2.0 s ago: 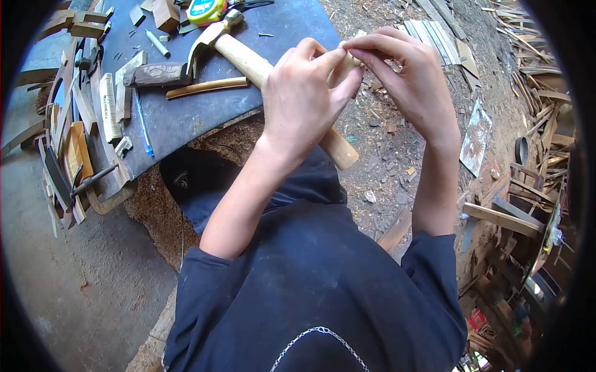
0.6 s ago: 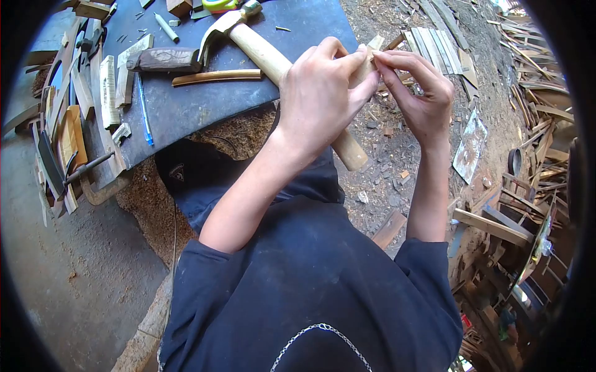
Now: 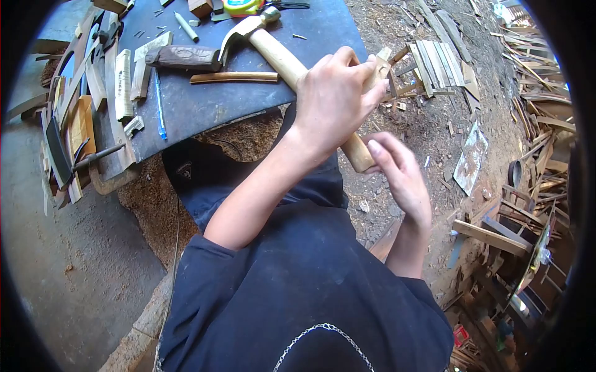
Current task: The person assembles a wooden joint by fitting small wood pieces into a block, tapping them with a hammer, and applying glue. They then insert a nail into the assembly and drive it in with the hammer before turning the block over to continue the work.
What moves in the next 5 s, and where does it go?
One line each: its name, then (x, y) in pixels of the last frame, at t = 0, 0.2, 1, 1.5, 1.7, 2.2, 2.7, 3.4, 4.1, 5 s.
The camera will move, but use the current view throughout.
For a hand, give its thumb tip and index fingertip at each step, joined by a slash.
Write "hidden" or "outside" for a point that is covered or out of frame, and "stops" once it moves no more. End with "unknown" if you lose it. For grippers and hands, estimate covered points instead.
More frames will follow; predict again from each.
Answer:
claw hammer with wooden handle: (288, 65) (288, 68) (285, 60) (273, 93) (266, 139) (360, 170) (442, 168) (441, 107) (503, 109) (445, 110)
left hand: (386, 84)/(371, 61) (385, 85)/(371, 68) (386, 86)/(371, 74) (388, 88)/(370, 80) (388, 88)/(369, 80) (390, 88)/(372, 77) (387, 86)/(373, 69) stops
right hand: (373, 142)/(362, 144) (344, 151)/(333, 150) (305, 136)/(311, 112) (308, 148)/(313, 132) (325, 168)/(332, 163) (380, 207)/(388, 201) (387, 206)/(388, 188) (438, 120)/(444, 98) (496, 132)/(499, 102) (444, 122)/(447, 88)

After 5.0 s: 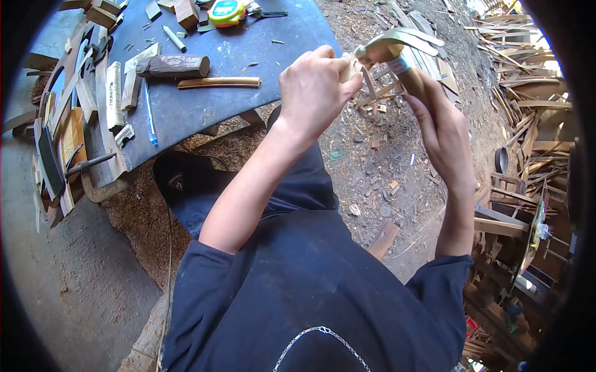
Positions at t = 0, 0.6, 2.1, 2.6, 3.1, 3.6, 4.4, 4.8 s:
claw hammer with wooden handle: (415, 86) (427, 81) (402, 104) (304, 58) (239, 70) stops
wooden block assembly: (350, 69) (352, 64) (305, 64) (175, 89) (183, 103) (173, 114) (170, 118) (170, 119)
left hand: (361, 74)/(346, 60) (362, 76)/(346, 59) (293, 44)/(294, 36) (134, 100)/(171, 68) (147, 111)/(174, 80) (147, 120)/(178, 80) stops
right hand: (416, 97)/(415, 67) (419, 91)/(424, 62) (393, 108)/(403, 87) (308, 61)/(307, 39) (196, 117)/(195, 118) (189, 129)/(192, 124) stops

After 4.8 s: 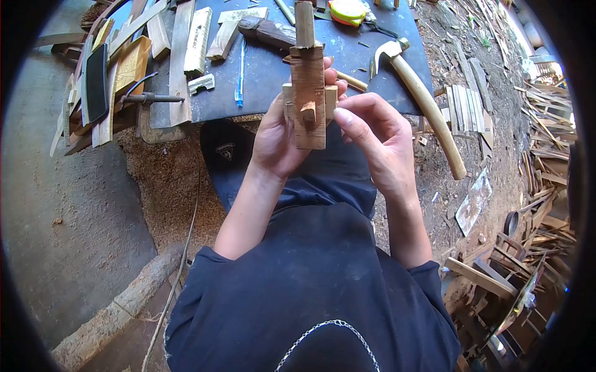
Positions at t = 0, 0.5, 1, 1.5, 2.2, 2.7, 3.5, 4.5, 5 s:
wooden block assembly: (308, 91) (291, 88) (294, 63) (293, 112) (224, 97) (183, 71) (167, 43) (267, 58) (269, 63)
white glue bottle with blue label: outside outside outside outside outside outside outside (421, 47) (430, 38)
left hand: (272, 82)/(320, 59) (258, 87)/(301, 50) (260, 82)/(286, 64) (263, 157)/(242, 62) (209, 125)/(205, 104) (157, 99)/(173, 86) (116, 83)/(155, 55) (238, 91)/(279, 78) (239, 94)/(281, 83)
right hand: (339, 116)/(334, 111) (319, 136)/(339, 90) (315, 127)/(337, 80) (344, 133)/(337, 65) (305, 4)/outside outside outside (409, 83)/(402, 11) (426, 79)/outside

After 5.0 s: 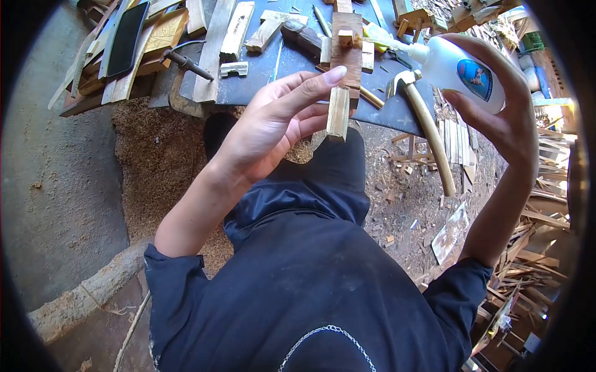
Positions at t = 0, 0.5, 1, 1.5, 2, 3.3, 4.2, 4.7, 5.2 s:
wooden block assembly: (346, 59) (347, 61) (346, 61) (335, 66) (325, 74) (337, 111) (356, 92) (363, 63) (349, 66)
white glue bottle with blue label: (460, 73) (463, 72) (440, 84) (397, 73) outside (375, 7) stops
left hand: (325, 72)/(340, 79) (328, 74)/(342, 82) (325, 72)/(340, 80) (327, 77)/(321, 86) (315, 90)/(310, 98) (318, 104)/(320, 119) (337, 105)/(330, 104) (365, 94)/(341, 73) (355, 103)/(331, 80)
right hand: (451, 99)/(448, 41) (459, 97)/(455, 42) (431, 104)/(432, 57) (393, 86)/(398, 53) outside (368, 89)/(353, 69) (412, 59)/(400, 29) (384, 61)/(399, 70) (365, 63)/(382, 74)

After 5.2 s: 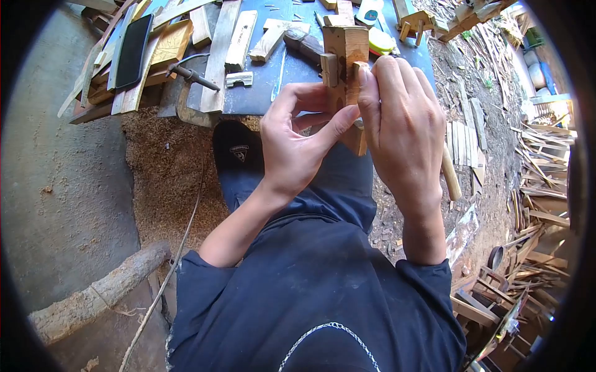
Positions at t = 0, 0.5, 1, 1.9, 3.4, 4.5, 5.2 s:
wooden block assembly: (346, 78) (351, 84) (353, 134) (376, 73) (418, 29) hidden outside
left hand: (353, 114)/(330, 91) (350, 103)/(339, 94) (337, 132)/(335, 141) (353, 103)/(351, 87) outside unknown
right hand: (360, 75)/(378, 85) (393, 66)/(389, 75) (396, 138)/(387, 92) (421, 103)/(404, 87) (406, 125)/(370, 122) unknown

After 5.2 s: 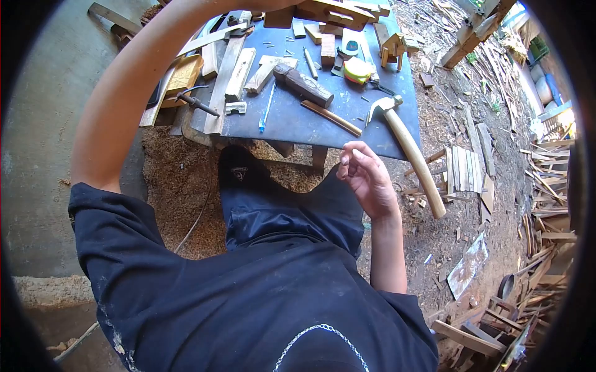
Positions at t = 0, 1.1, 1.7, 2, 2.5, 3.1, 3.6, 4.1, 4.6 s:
wooden block assembly: (328, 13) (320, 15) (331, 6) (336, 15) (321, 69) (328, 62) (305, 54) (288, 90) (291, 60)
left hand: outside outside outside outside (322, 42)/(330, 26) (307, 72)/(317, 48) (284, 52)/(275, 7) (303, 67)/(328, 49) (288, 35)/(308, 23)
right hand: (358, 153)/(345, 146) (377, 140)/(364, 135) (385, 133)/(373, 127) (419, 95)/(418, 84) (348, 65)/(356, 22) (338, 71)/(338, 54) (363, 52)/(337, 32) (337, 74)/(319, 55) (316, 72)/(330, 51)

